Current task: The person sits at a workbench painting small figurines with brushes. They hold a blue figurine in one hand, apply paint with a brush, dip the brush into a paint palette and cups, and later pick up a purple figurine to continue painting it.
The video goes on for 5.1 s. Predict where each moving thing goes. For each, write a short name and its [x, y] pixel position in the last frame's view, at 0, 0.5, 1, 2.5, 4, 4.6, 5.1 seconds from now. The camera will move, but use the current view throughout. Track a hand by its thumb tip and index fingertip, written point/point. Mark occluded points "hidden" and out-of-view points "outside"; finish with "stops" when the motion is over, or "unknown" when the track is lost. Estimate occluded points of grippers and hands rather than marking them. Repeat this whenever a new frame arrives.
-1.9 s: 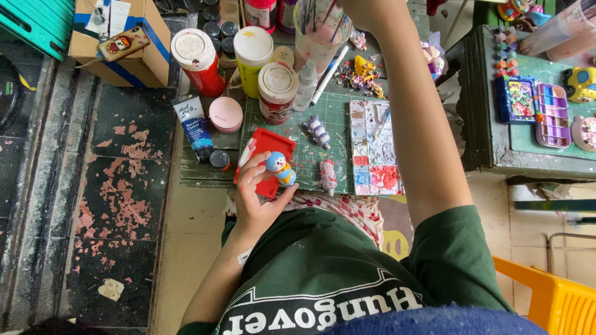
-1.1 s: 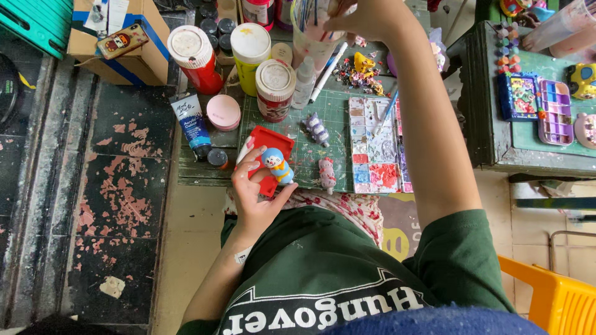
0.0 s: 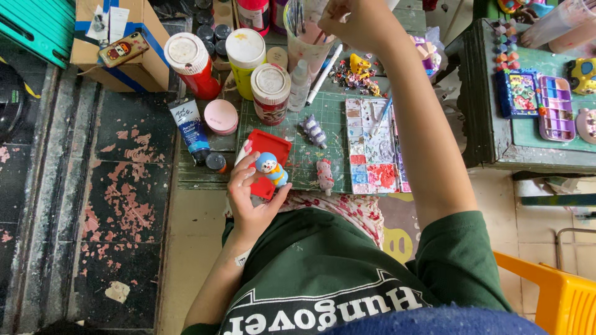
blue cat figurine with yellow stripes: [272, 169] [270, 169] [254, 164] [266, 171] [221, 174] [275, 169] [285, 174]
long dark blue paintbrush: hidden hidden hidden [396, 19] [333, 206] [476, 203] [468, 203]
left hand: [289, 185]/[251, 167] [289, 184]/[250, 167] [276, 181]/[236, 165] [286, 189]/[244, 172] [252, 185]/[197, 178] [292, 188]/[252, 165] [301, 194]/[263, 166]
right hand: [329, 22]/[333, 16] [305, 20]/[316, 9] [289, 14]/[296, 9] [427, 19]/[427, 23] [330, 204]/[329, 203] [476, 196]/[475, 194] [465, 195]/[462, 194]

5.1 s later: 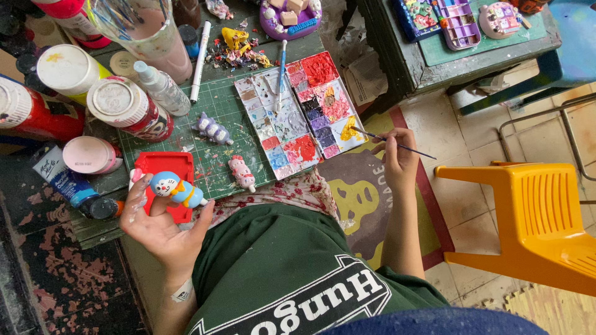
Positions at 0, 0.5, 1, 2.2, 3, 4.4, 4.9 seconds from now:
blue cat figurine with yellow stripes: [178, 190] [194, 190] [202, 198] [231, 217] [232, 216] [235, 211] [237, 212]
long dark blue paintbrush: [394, 143] [393, 144] [365, 171] [327, 206] [321, 202] [334, 206] [332, 206]
left hand: [211, 203]/[140, 193] [227, 205]/[158, 193] [233, 203]/[174, 212] [255, 223]/[211, 239] [254, 219]/[214, 237] [253, 216]/[219, 232] [251, 216]/[221, 236]
right hand: [389, 137]/[386, 136] [391, 136]/[387, 134] [346, 164]/[349, 158] [276, 216]/[282, 209] [272, 216]/[282, 206] [276, 210]/[286, 203] [273, 211]/[282, 204]

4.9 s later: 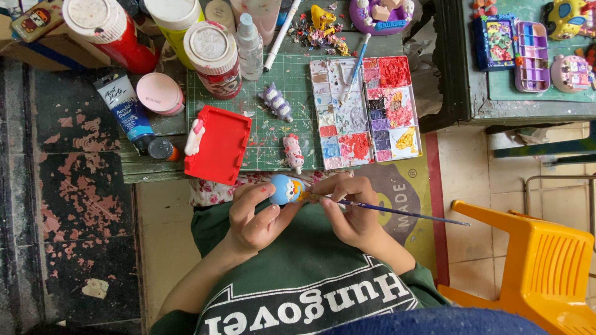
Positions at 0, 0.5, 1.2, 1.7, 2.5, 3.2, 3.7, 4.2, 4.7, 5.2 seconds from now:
blue cat figurine with yellow stripes: [288, 190] [288, 190] [287, 190] [286, 190] [278, 182] [284, 189] stops
long dark blue paintbrush: [387, 209] [388, 212] [385, 221] [381, 223] [378, 214] [383, 212] [384, 214] [385, 221] [379, 238] [376, 250]
left hand: [295, 197]/[272, 208] [296, 197]/[273, 208] [296, 196]/[272, 206] [296, 197]/[273, 207] [294, 192]/[257, 194] [297, 197]/[269, 207] [297, 197]/[274, 208] [297, 195]/[276, 208] [298, 195]/[273, 205] [299, 196]/[272, 203]
right hand: [323, 198]/[337, 194] [327, 199]/[338, 195] [327, 204]/[336, 198] [323, 204]/[334, 198] [332, 206]/[342, 200] [325, 199]/[340, 194] [324, 199]/[339, 195] [322, 202]/[337, 197] [319, 204]/[333, 204] [313, 207]/[327, 209]

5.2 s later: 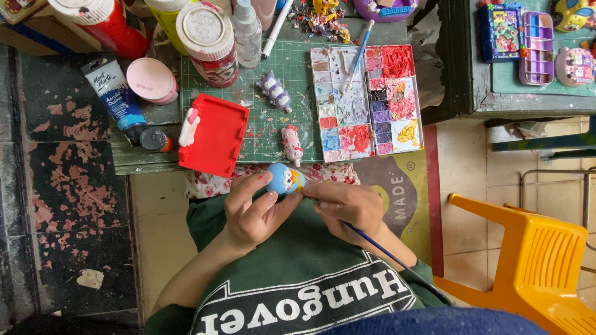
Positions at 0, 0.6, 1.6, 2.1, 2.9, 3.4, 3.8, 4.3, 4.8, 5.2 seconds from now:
blue cat figurine with yellow stripes: [285, 179] [287, 177] [285, 176] [278, 171] [209, 159] [211, 156] [213, 158] [213, 158] [245, 157] [197, 158]
long dark blue paintbrush: [377, 246] [382, 239] [391, 209] [403, 179] outside hidden hidden hidden hidden hidden
thin light blue paintbrush: hidden hidden hidden hidden hidden hidden hidden outside [448, 146] [327, 186]
left hand: [298, 189]/[270, 196] [296, 189]/[271, 192] [301, 185]/[264, 185] [299, 184]/[253, 174] [249, 175]/[177, 166] [250, 172]/[178, 162] [249, 174]/[178, 163] [253, 173]/[180, 164] [276, 181]/[215, 154] [239, 176]/[161, 162]
right hand: [313, 201]/[328, 203] [325, 196]/[338, 199] [335, 189]/[349, 182] [352, 168]/[367, 163] outside outside unknown

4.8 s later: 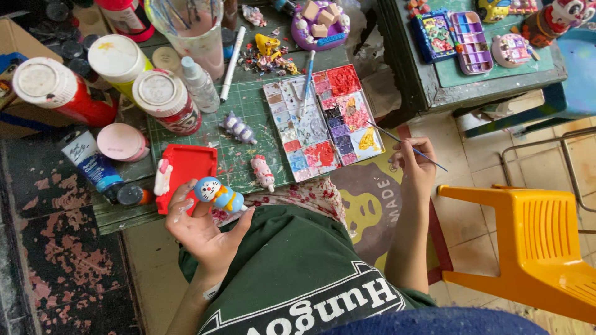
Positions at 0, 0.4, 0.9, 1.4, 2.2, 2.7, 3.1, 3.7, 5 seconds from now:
blue cat figurine with yellow stripes: [219, 195] [174, 204] [149, 210] [198, 205] [207, 201] [211, 201] [253, 192] [263, 203] [266, 206]
thin light blue paintbrush: [408, 147] [305, 206] [267, 219] [359, 172] [413, 146] [409, 149] [350, 169] [339, 183] [346, 187]
left hand: [253, 210]/[189, 198] [216, 213]/[140, 215] [196, 216]/[114, 225] [233, 215]/[164, 218] [240, 214]/[177, 209] [244, 214]/[181, 211] [280, 217]/[223, 190] [284, 224]/[234, 207] [284, 221]/[240, 214]
right hand: [407, 140]/[408, 141] [285, 209]/[287, 207] [252, 219]/[257, 213] [332, 168]/[334, 166] [397, 137]/[396, 144] [397, 141]/[395, 144] [345, 171]/[341, 171] [315, 199]/[314, 196] [311, 203]/[313, 198]

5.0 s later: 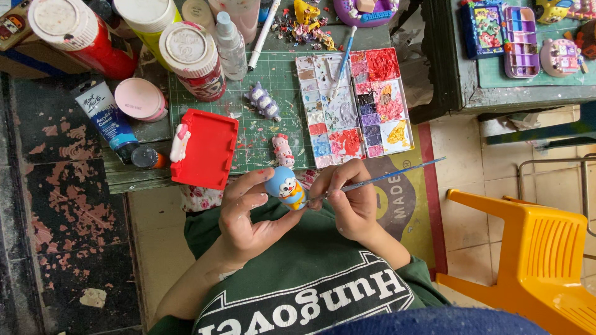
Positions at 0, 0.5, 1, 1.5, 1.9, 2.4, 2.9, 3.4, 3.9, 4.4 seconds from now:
left hand: [301, 205]/[260, 192] [301, 205]/[262, 192] [302, 206]/[261, 193] [302, 207]/[262, 192] [301, 206]/[263, 192] [300, 206]/[257, 191] [302, 207]/[259, 191] [302, 206]/[261, 191] [300, 206]/[259, 191] [304, 209]/[258, 179]
right hand: [334, 191]/[337, 186] [330, 192]/[338, 185] [332, 190]/[339, 184] [336, 189]/[342, 182] [333, 189]/[339, 182] [342, 181]/[346, 175] [331, 191]/[340, 185] [329, 191]/[337, 186] [335, 187]/[342, 182] [335, 183]/[337, 176]

